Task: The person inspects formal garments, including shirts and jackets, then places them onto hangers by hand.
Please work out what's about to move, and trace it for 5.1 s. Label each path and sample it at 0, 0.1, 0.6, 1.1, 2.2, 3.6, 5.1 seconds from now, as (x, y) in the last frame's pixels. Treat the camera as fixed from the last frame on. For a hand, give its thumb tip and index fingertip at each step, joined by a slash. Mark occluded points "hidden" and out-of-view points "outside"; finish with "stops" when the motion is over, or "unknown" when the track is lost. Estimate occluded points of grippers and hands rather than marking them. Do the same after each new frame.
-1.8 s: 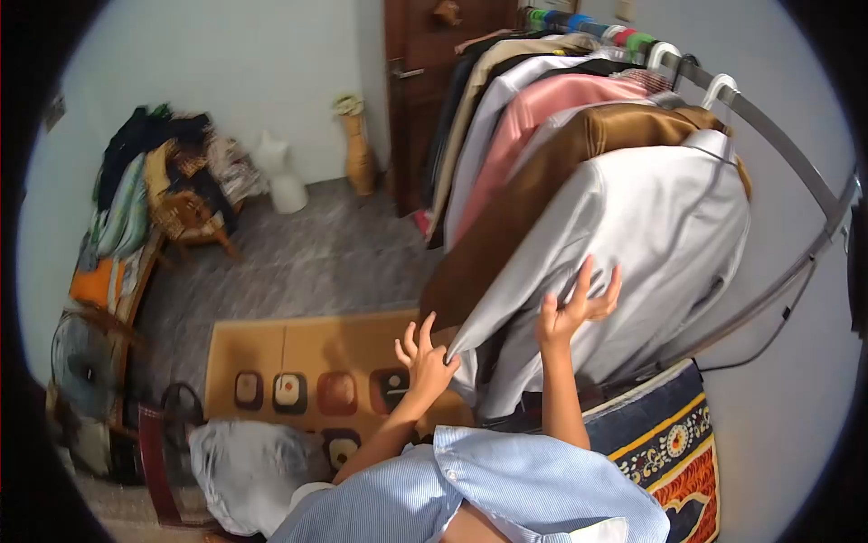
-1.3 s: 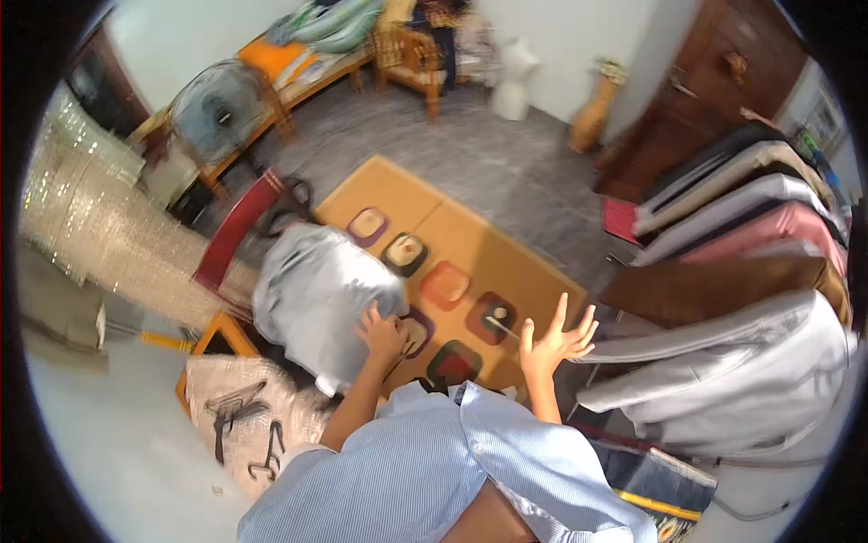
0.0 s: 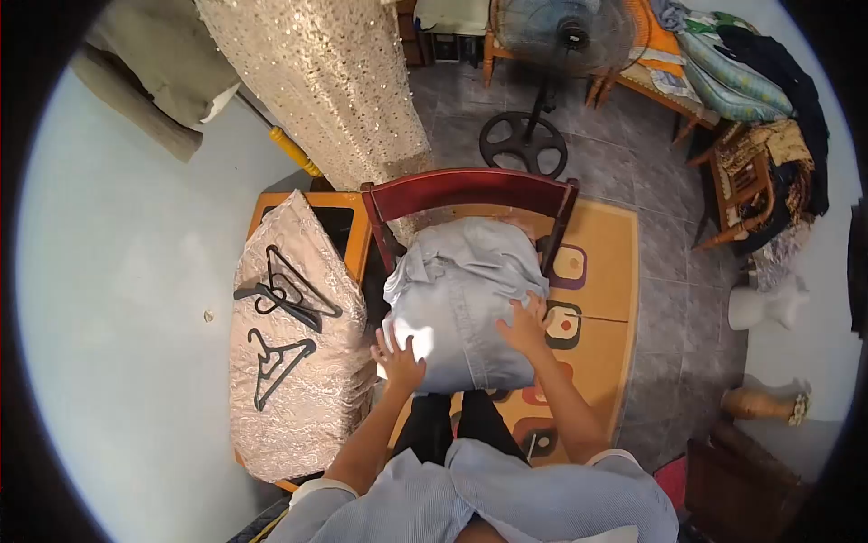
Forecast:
silver satin shirt: (468, 301) (468, 301) (460, 316) (470, 334) (443, 346) (297, 541) outside
left hand: (420, 358)/(410, 336) (421, 335)/(417, 314) (394, 279)/(394, 259) (401, 314)/(410, 304) (367, 392)/(352, 392) outside unknown
right hand: (498, 320)/(513, 302) (482, 305)/(497, 286) (475, 285)/(476, 280) (499, 351)/(502, 343) (489, 350)/(491, 337) (232, 542)/outside unknown

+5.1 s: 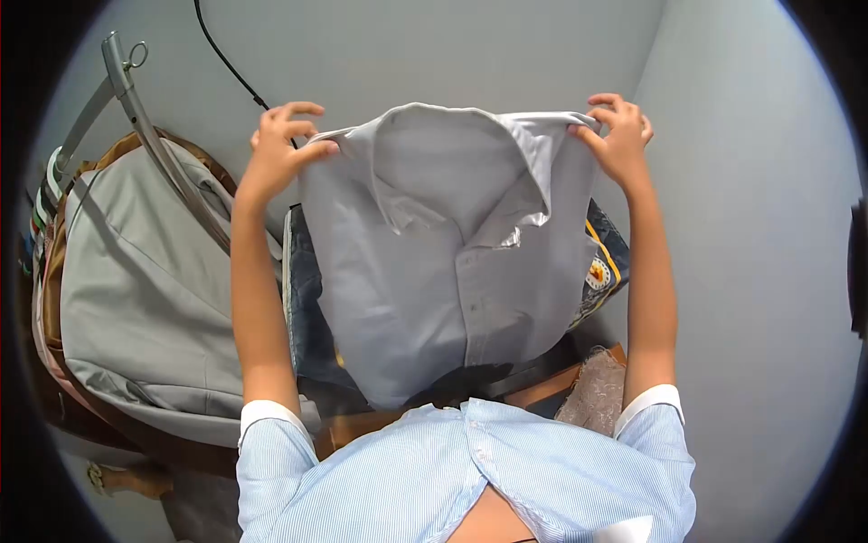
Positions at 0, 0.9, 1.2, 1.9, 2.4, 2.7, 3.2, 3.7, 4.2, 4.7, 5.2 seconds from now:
left hand: (336, 154)/(314, 152) (380, 190)/(368, 181) (422, 222)/(416, 211) (413, 238)/(387, 216) (461, 255)/(449, 228) (461, 255)/(449, 229) (458, 250)/(449, 229) (388, 332)/(358, 300) (426, 325)/(394, 300) (446, 296)/(423, 274) (457, 264)/(453, 267)
right hand: (568, 132)/(585, 128) (503, 173)/(513, 157) (474, 205)/(476, 203) (476, 225)/(484, 201) (497, 265)/(503, 239) (556, 273)/(570, 253) (557, 299)/(567, 279) (497, 277)/(503, 266) (462, 265)/(465, 263) (474, 265)/(471, 260) (465, 265)/(469, 264)

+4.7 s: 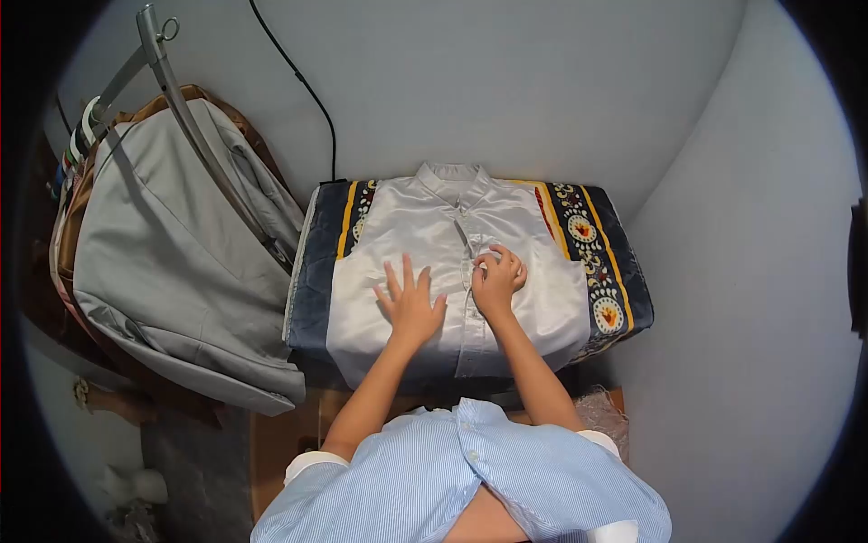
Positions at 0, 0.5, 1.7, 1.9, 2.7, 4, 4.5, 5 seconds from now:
left hand: (443, 297)/(426, 271) (462, 267)/(459, 270) (460, 266)/(459, 267) (460, 264)/(456, 267) (457, 263)/(456, 263) (467, 329)/(463, 328) stops
right hand: (479, 271)/(477, 266) (470, 270)/(474, 269) (470, 273)/(467, 270) (477, 271)/(475, 270) (469, 298)/(481, 296) (478, 337)/(476, 330) (477, 327)/(483, 330) (465, 340)/(468, 325)

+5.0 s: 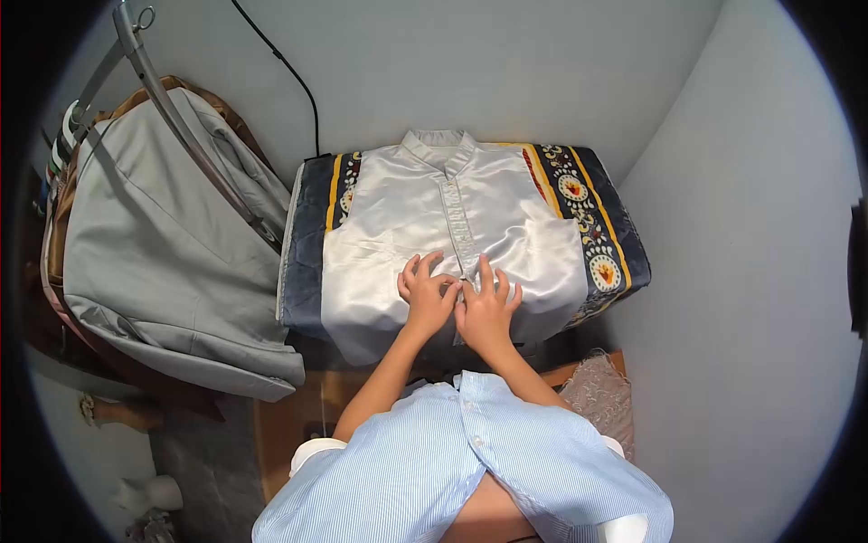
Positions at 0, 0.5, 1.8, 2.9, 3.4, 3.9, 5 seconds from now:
silver satin shirt: (454, 242) (454, 242) (451, 250) (457, 269) stops
left hand: (459, 287)/(456, 286) (453, 292)/(451, 275) (449, 345)/(446, 342) (469, 354)/(467, 354) (473, 359)/(467, 360) (480, 363)/(476, 363) (480, 356)/(478, 353)
right hand: (461, 303)/(463, 287) (481, 301)/(484, 288) (477, 339)/(485, 339) (477, 357)/(480, 354) (479, 355)/(482, 352) (477, 362)/(496, 345) (491, 363)/(504, 351)

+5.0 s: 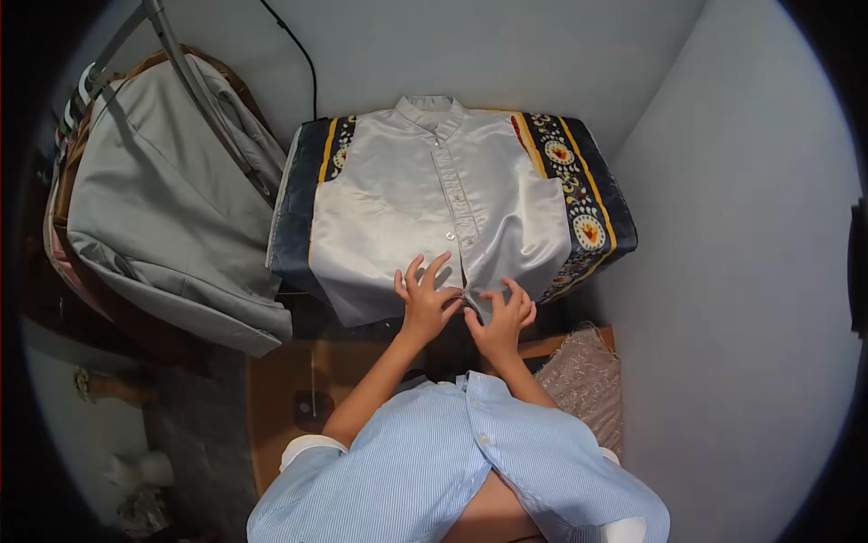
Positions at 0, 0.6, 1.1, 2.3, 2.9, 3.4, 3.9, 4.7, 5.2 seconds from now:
left hand: (460, 303)/(458, 298) (454, 303)/(450, 300) (455, 296)/(447, 299) (461, 187)/(450, 193) (504, 120)/(496, 125) (472, 168)/(474, 161) (442, 162)/(449, 162) (352, 134)/(353, 132) (399, 204)/(379, 176)
right hand: (471, 310)/(484, 298) (465, 306)/(469, 295) (465, 303)/(468, 299) (493, 298)/(509, 291) (518, 292)/(524, 299) (527, 298)/(541, 291) (441, 284)/(459, 277) (369, 300)/(378, 291) (397, 302)/(393, 275)

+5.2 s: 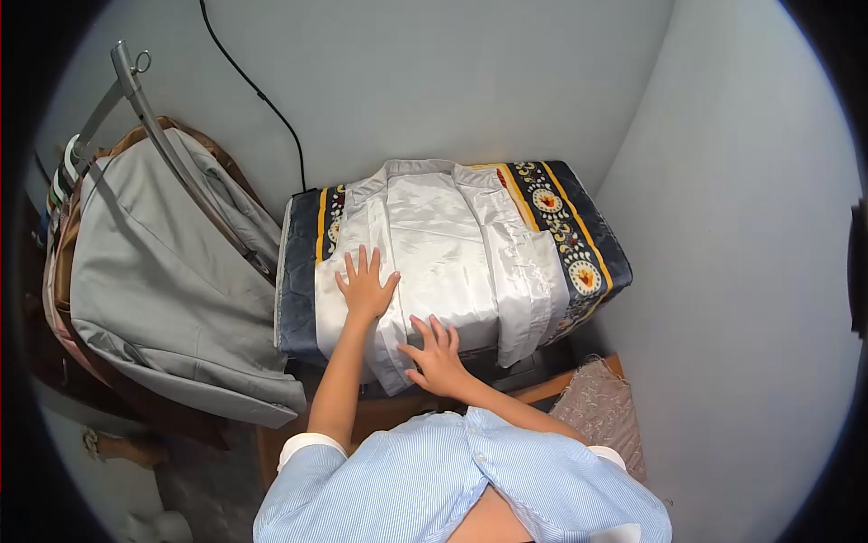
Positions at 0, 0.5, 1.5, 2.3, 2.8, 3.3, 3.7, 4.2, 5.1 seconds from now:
silver satin shirt: (437, 261) (457, 276) stops
thick black suit hanger: (643, 541) (643, 541) (643, 541) (643, 541) outside outside outside (650, 537) (648, 527)
left hand: (399, 276)/(375, 250) (481, 358)/(473, 326) (562, 464)/(593, 447) (579, 525)/(596, 506) (553, 509)/(563, 492) (558, 509)/(565, 494) (559, 511)/(565, 497) (557, 509)/(562, 496) (541, 496)/(544, 483)
right hand: (409, 372)/(402, 348) (521, 381)/(531, 357) (529, 530)/(541, 538) outside outside outside outside (602, 528)/(607, 536) (594, 522)/(607, 524)

